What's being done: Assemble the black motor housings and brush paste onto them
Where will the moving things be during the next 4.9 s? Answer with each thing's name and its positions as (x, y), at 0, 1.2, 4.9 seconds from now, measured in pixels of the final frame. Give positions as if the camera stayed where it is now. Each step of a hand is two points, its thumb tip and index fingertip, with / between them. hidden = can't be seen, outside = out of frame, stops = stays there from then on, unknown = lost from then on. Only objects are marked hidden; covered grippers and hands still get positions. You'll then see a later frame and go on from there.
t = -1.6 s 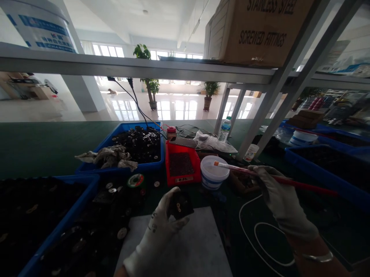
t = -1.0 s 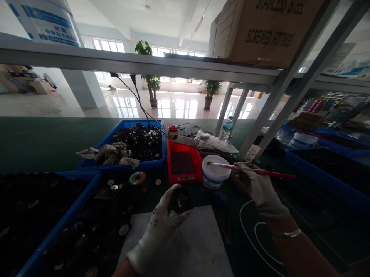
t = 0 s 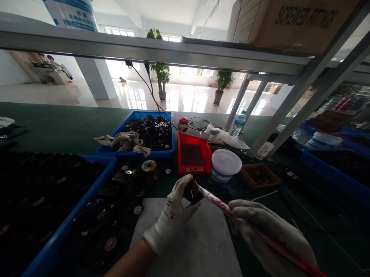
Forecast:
red-handled paste brush: (254, 229) (288, 202) (252, 153)
black motor housing: (193, 192) (198, 197) (211, 196)
left hand: (194, 200)/(192, 178) (199, 214)/(199, 182) (168, 231)/(183, 234)
right hand: (240, 221)/(234, 216) (256, 194)/(248, 198) (234, 149)/(235, 154)

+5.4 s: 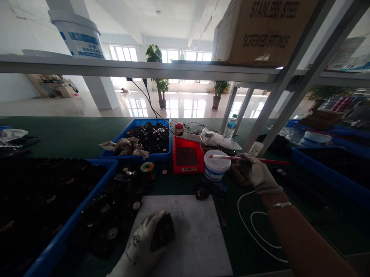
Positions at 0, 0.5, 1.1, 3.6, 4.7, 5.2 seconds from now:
red-handled paste brush: (249, 159) (240, 217) (218, 251) hidden hidden (239, 154)
black motor housing: (164, 231) (170, 215) (174, 217) (190, 192) stops
left hand: (158, 244)/(164, 214) (172, 226)/(164, 195) (175, 235)/(167, 194) (41, 200)/(33, 195) (170, 219)/(180, 216) (159, 238)/(166, 205)
right hand: (239, 150)/(237, 152) (238, 211)/(235, 209) (217, 249)/(205, 258) unknown

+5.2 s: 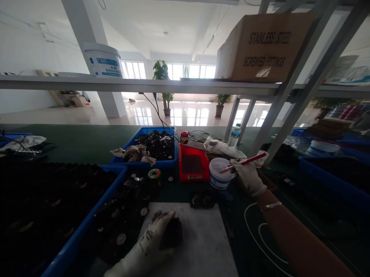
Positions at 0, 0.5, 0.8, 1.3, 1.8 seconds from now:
red-handled paste brush: (244, 162) (252, 170) (263, 182) (224, 244) (201, 270)
black motor housing: (172, 232) (174, 226) (171, 221) (169, 223) (167, 231)
left hand: (165, 247)/(172, 212) (172, 237)/(170, 211) (173, 232)/(166, 206) (171, 234)/(161, 205) (169, 252)/(162, 205)
right hand: (229, 157)/(229, 162) (245, 160)/(243, 161) (254, 171)/(251, 174) (206, 231)/(203, 230) (201, 268)/(190, 275)

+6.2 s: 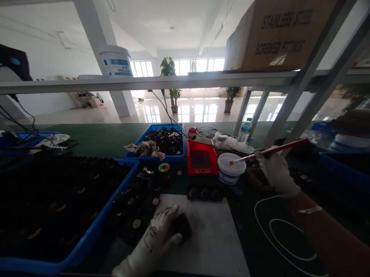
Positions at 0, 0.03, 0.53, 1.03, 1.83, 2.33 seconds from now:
red-handled paste brush: (268, 152) (263, 152) (256, 154) (268, 169) (228, 249) (235, 248)
black motor housing: (181, 228) (181, 228) (182, 225) (181, 213) (180, 218) (182, 229)
left hand: (172, 233)/(179, 208) (173, 237)/(177, 208) (173, 237)/(174, 208) (178, 228)/(173, 198) (178, 235)/(174, 199) (177, 250)/(178, 204)
right hand: (254, 151)/(254, 156) (250, 151)/(251, 156) (241, 151)/(241, 154) (256, 163)/(251, 165) (216, 240)/(205, 238) (225, 245)/(220, 253)

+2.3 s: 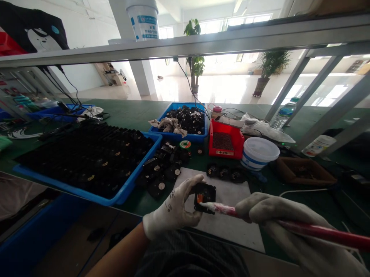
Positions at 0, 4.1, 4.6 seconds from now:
black motor housing: (205, 198) (202, 169) (202, 169)
left hand: (198, 213)/(203, 176) (208, 209)/(217, 200) unknown

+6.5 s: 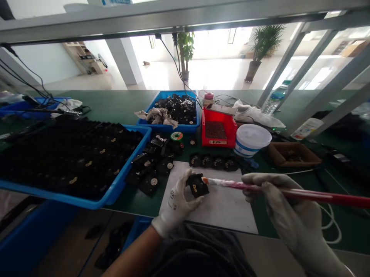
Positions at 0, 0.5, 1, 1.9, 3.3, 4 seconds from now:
red-handled paste brush: (280, 192) (263, 221) (275, 187) (285, 194) (300, 159) (274, 216)
left hand: (202, 195)/(191, 169) (202, 196)/(190, 169) (202, 205)/(195, 173) (202, 205)/(194, 174) (201, 198)/(190, 170) (201, 203)/(193, 172)
right hand: (263, 180)/(257, 182) (229, 202)/(225, 201) (241, 186)/(236, 191) (240, 182)/(238, 189) (293, 148)/(282, 154) (237, 207)/(232, 217)

